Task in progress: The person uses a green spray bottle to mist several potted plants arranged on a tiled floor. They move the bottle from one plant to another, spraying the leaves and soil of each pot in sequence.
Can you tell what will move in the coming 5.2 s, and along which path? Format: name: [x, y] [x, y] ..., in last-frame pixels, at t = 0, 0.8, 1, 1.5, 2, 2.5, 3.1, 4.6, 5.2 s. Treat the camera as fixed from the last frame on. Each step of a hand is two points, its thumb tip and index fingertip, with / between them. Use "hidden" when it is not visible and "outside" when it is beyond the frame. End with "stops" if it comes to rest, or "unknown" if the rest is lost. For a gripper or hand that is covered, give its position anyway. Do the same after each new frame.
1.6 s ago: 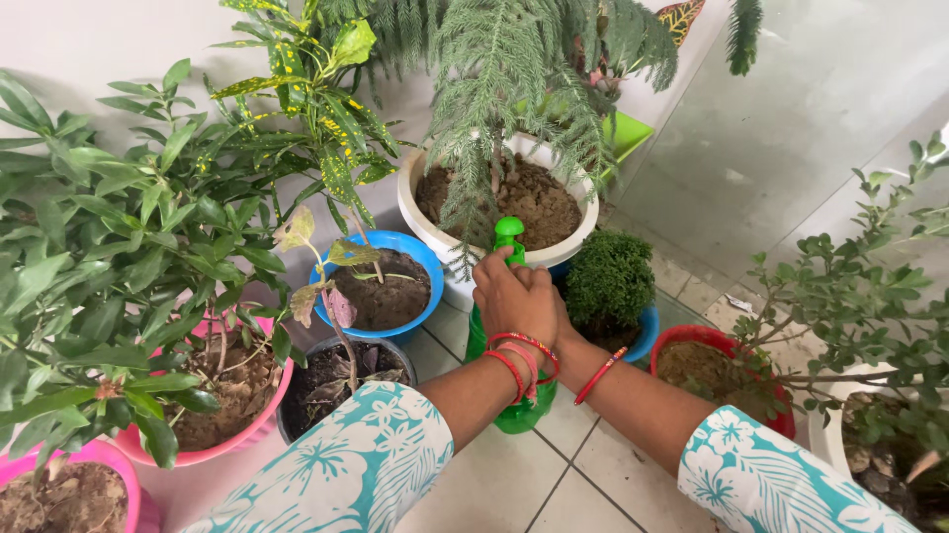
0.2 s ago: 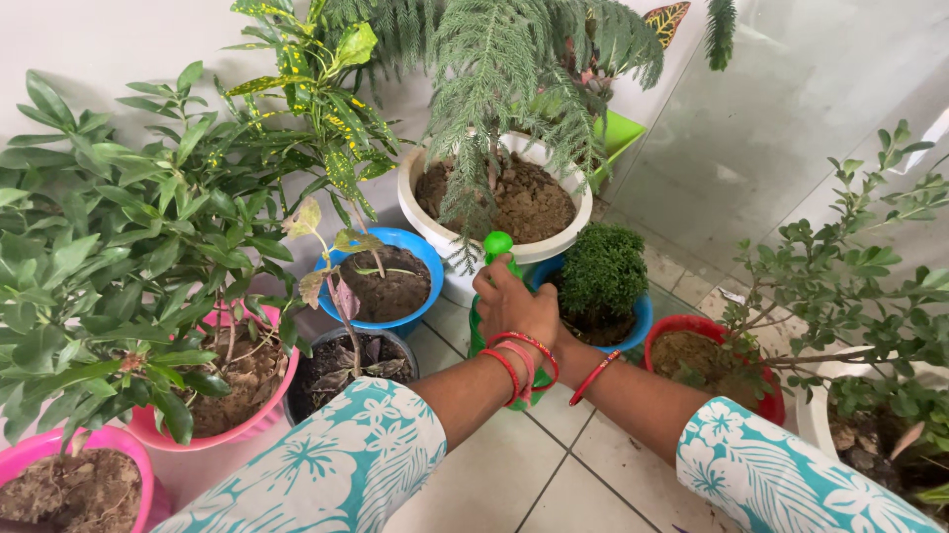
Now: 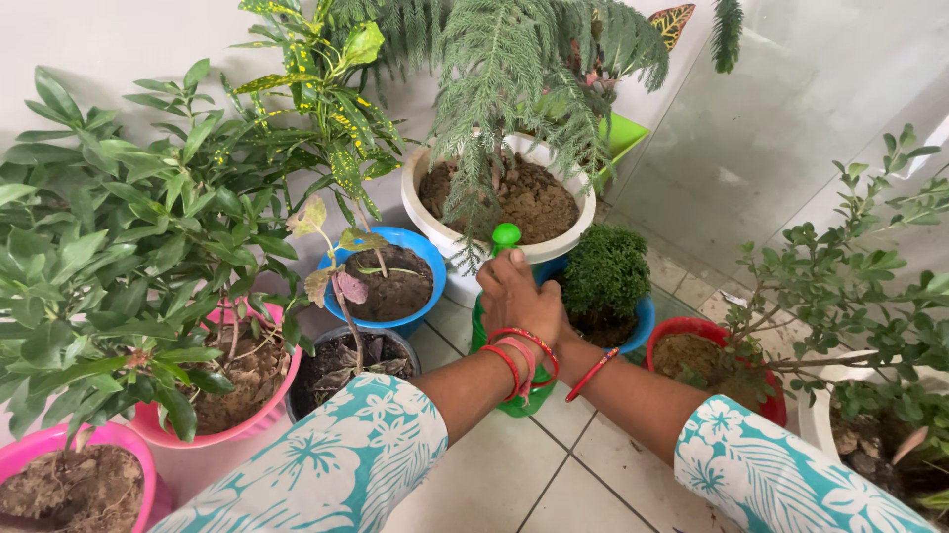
green spray bottle: [512, 332] [505, 326] [502, 323] [501, 318] [486, 316] [462, 295] [482, 279] [566, 297] [542, 312]
left hand: [549, 284]/[507, 256] [538, 273]/[494, 300] [541, 269]/[511, 298] [528, 271]/[494, 285] [517, 257]/[478, 270] [478, 221]/[451, 246] [488, 182]/[473, 183] [600, 220]/[572, 198] [563, 245]/[538, 212]
right hand: [514, 262]/[492, 276] [498, 272]/[492, 293] [506, 264]/[492, 282] [500, 256]/[489, 283] [489, 240]/[474, 264] [458, 212]/[451, 231] [495, 162]/[482, 184] [597, 181]/[579, 199] [561, 203]/[535, 225]

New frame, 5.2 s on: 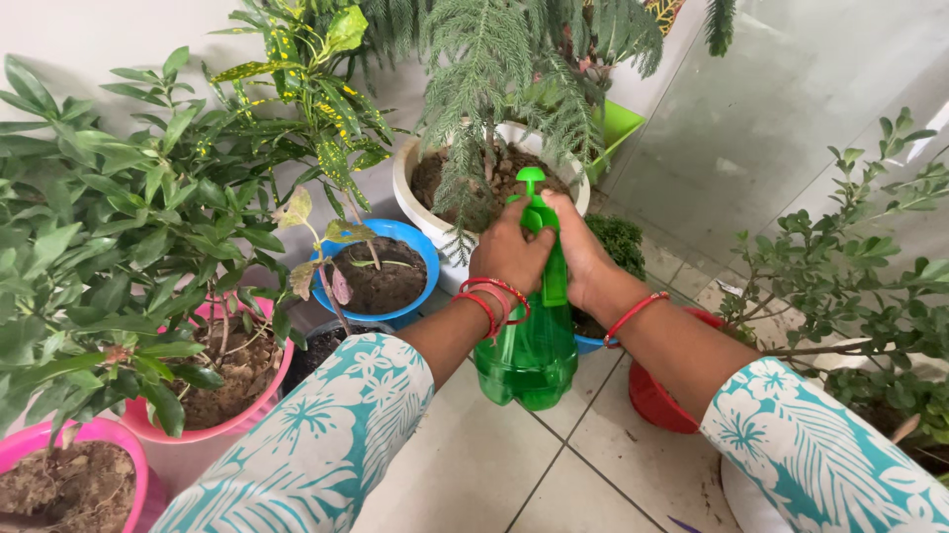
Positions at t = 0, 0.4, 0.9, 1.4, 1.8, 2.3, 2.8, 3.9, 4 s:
green spray bottle: [531, 301] [524, 302] [503, 299] [479, 286] [474, 284] [483, 285] [512, 292] [527, 306] [529, 309]
left hand: [550, 233]/[525, 201] [539, 242]/[520, 203] [511, 233]/[488, 199] [487, 198]/[463, 185] [490, 208]/[465, 183] [491, 200]/[474, 186] [504, 190]/[503, 205] [536, 209]/[524, 216] [537, 215]/[529, 221]
right hand: [548, 191]/[523, 213] [532, 207]/[514, 231] [507, 195]/[492, 230] [490, 156]/[470, 210] [482, 182]/[469, 201] [493, 186]/[477, 205] [516, 196]/[500, 223] [549, 206]/[524, 231] [548, 209]/[527, 236]

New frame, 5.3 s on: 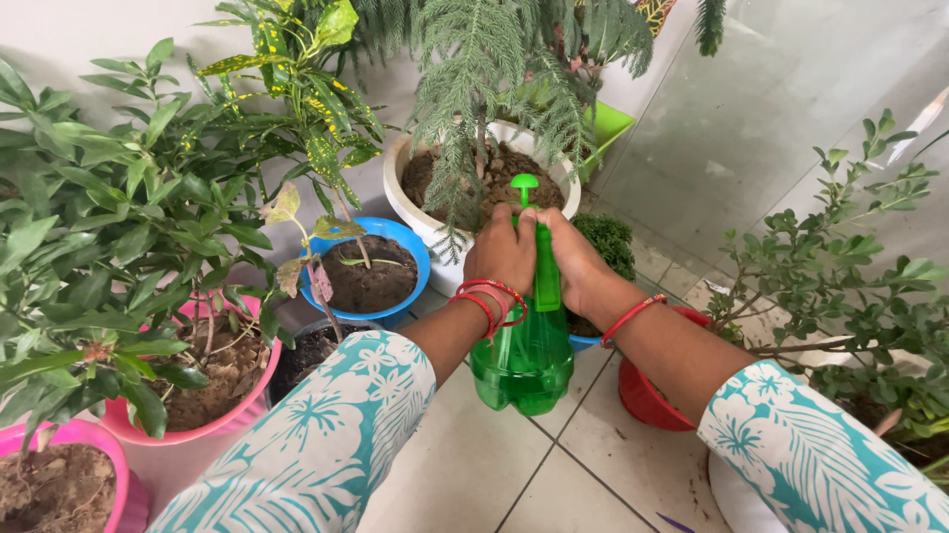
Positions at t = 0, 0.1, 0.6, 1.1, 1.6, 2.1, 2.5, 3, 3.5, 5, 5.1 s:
green spray bottle: [523, 305] [520, 304] [512, 299] [501, 294] [469, 284] [457, 283] [464, 281] [467, 289] [479, 288] [519, 286] [522, 283]
left hand: [529, 212]/[517, 212] [527, 212]/[514, 212] [517, 211]/[504, 211] [499, 208]/[489, 210] [469, 192]/[459, 192] [445, 188]/[438, 190] [458, 190]/[447, 192] [465, 196]/[455, 204] [478, 196]/[469, 202] [532, 195]/[519, 199] [537, 200]/[522, 203]
right hand: [537, 210]/[510, 216] [538, 205]/[512, 219] [531, 193]/[503, 232] [507, 201]/[491, 226] [485, 190]/[462, 207] [457, 190]/[436, 206] [479, 162]/[443, 195] [477, 187]/[451, 207] [490, 186]/[464, 205] [542, 189]/[513, 198] [554, 181]/[519, 195]

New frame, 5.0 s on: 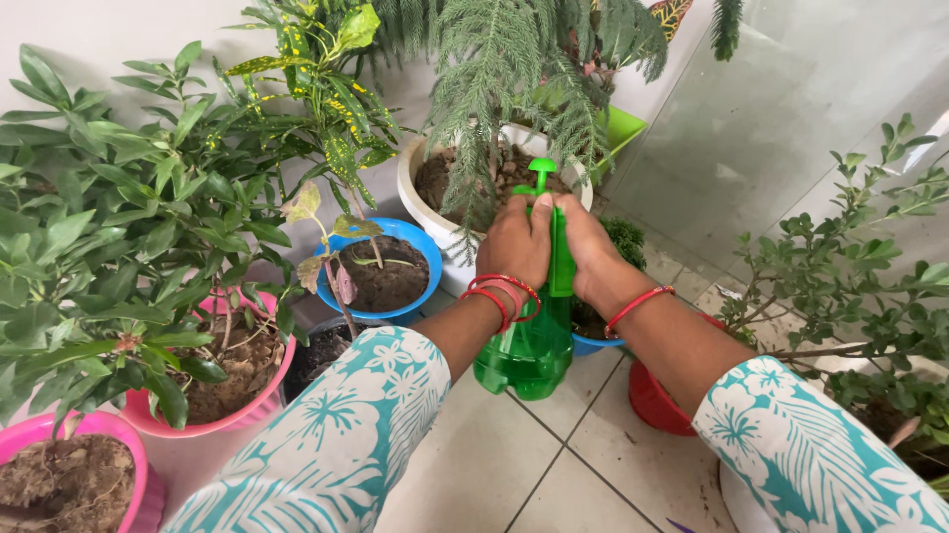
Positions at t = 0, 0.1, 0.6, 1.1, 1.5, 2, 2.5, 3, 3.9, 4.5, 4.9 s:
green spray bottle: [531, 290] [534, 287] [539, 292] [535, 303] [536, 311] [535, 306] [531, 300] [532, 300] [508, 304] [481, 299] [475, 297]
left hand: [546, 200]/[533, 203] [551, 205]/[536, 207] [555, 223]/[547, 216] [547, 232]/[539, 219] [543, 237]/[535, 223] [551, 232]/[544, 214] [544, 226]/[536, 206] [534, 229]/[527, 207] [502, 235]/[493, 214] [469, 234]/[462, 213] [465, 235]/[456, 206]
right hand: [556, 193]/[527, 202] [568, 186]/[533, 199] [578, 193]/[549, 204] [570, 205]/[541, 222] [560, 211]/[536, 233] [578, 195]/[551, 233] [565, 199]/[542, 226] [550, 205]/[528, 230] [515, 205]/[502, 242] [483, 207]/[469, 238] [495, 175]/[460, 225]

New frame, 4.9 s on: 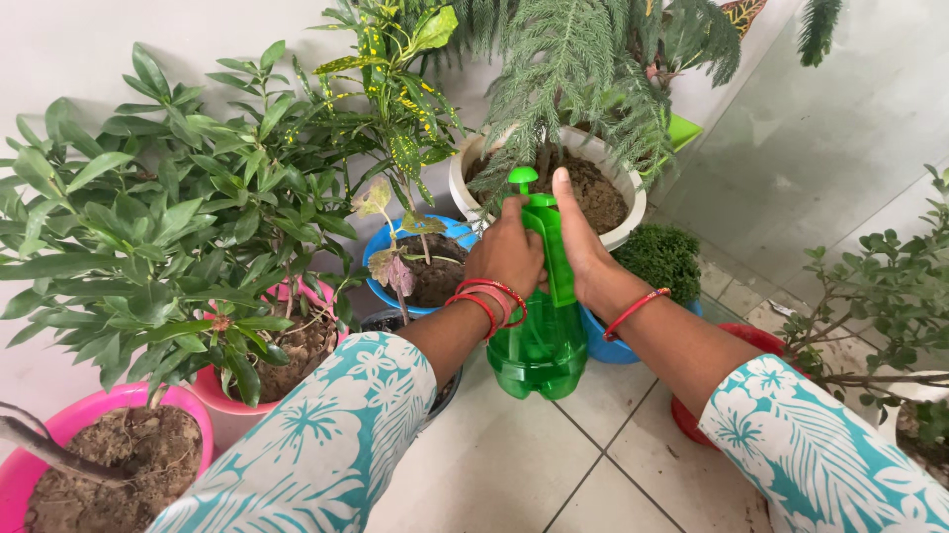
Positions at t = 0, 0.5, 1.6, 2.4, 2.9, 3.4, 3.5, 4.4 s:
green spray bottle: [535, 295] [534, 289] [559, 298] [581, 316] [571, 327] [559, 320] stops
left hand: [530, 233]/[523, 204] [544, 227]/[539, 201] [565, 237]/[560, 209] [593, 250]/[590, 228] [585, 246]/[576, 248] [575, 259]/[560, 260] [575, 261]/[557, 261] [585, 245]/[557, 264]
right hand: [565, 175]/[525, 223] [562, 195]/[540, 213] [586, 201]/[559, 224] [615, 229]/[586, 249] [599, 252]/[568, 269] [599, 255]/[562, 283] [590, 260]/[558, 289] [593, 260]/[560, 283]

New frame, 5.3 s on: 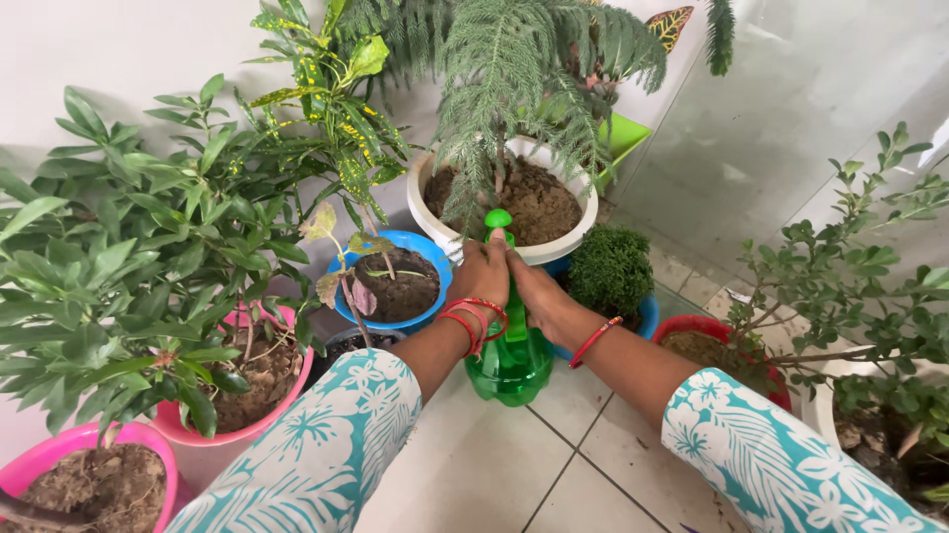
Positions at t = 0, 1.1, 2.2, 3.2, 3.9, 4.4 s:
left hand: [498, 234]/[485, 254] [482, 220]/[462, 235] [505, 234]/[489, 252] [514, 249]/[496, 264] [515, 247]/[496, 266] [523, 241]/[507, 257]
right hand: [510, 246]/[495, 266] [496, 223]/[485, 252] [513, 249]/[503, 271] [517, 257]/[499, 287] [520, 262]/[502, 288] [535, 249]/[511, 274]

